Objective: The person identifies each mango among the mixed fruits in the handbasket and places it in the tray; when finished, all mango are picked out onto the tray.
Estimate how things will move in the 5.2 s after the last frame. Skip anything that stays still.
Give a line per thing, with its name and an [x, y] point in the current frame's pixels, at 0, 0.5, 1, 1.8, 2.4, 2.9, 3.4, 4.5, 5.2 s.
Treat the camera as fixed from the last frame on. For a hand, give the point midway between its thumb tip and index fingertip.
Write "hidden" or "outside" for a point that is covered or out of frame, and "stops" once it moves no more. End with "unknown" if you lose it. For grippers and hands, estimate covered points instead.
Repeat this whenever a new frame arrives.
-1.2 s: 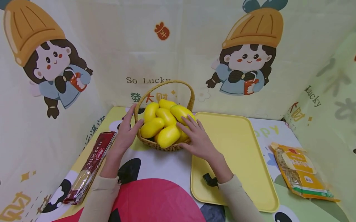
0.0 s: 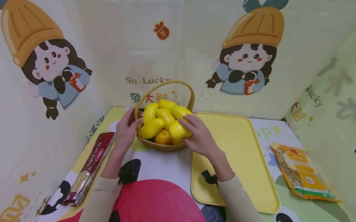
yellow mango: [180, 129] [200, 120] [209, 121] [204, 129] [201, 123] stops
yellow mango: [181, 113] [181, 113] [181, 113] [181, 113] [181, 113] [181, 113] [181, 113] [183, 116] [202, 112]
right hand: [181, 130] [199, 122] [209, 122] [206, 127] [205, 121] [203, 119] [201, 113] [185, 116] [206, 113]

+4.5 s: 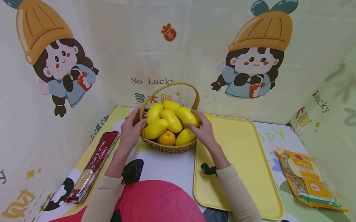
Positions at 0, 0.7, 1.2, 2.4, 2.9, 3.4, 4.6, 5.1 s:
yellow mango: [187, 117] [207, 114] [220, 118] [218, 125] stops
right hand: [189, 117] [210, 115] [223, 118] [223, 124] [223, 125] [224, 122] [191, 127] [188, 133]

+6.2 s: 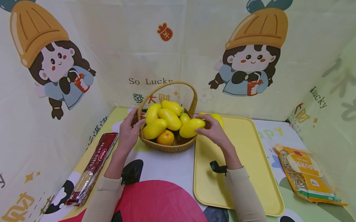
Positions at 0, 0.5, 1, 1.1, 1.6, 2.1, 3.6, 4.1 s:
yellow mango: [192, 128] [204, 121] [218, 120] [222, 120] [232, 125] [233, 126] [229, 122] [229, 122]
right hand: [195, 124] [209, 117] [224, 113] [226, 114] [235, 118] [237, 121] [235, 122] [224, 119]

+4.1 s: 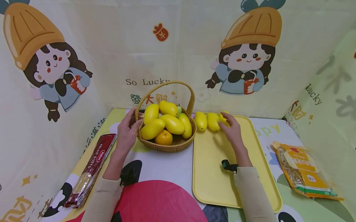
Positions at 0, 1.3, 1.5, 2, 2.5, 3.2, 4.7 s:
yellow mango: [172, 125] [172, 125] [172, 124] [172, 124] [174, 122] [181, 119] [226, 116]
right hand: [221, 118] [174, 124] [172, 125] [173, 125] [175, 123] [182, 121] [229, 118]

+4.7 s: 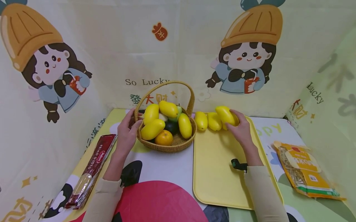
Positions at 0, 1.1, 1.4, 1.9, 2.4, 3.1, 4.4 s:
yellow mango: [226, 116] [240, 122] stops
right hand: [229, 117] [245, 122] [246, 121] [244, 120] [230, 119] [203, 121] [153, 128]

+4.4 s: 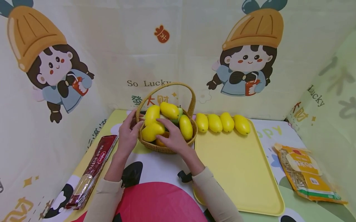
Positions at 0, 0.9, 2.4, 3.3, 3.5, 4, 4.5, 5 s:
yellow mango: [154, 131] [154, 132] [170, 133] [203, 136] [204, 142] [207, 145] [203, 147] [203, 146]
right hand: [154, 129] [152, 130] [173, 129] [208, 132] [209, 136] [209, 138] [208, 138] [207, 142]

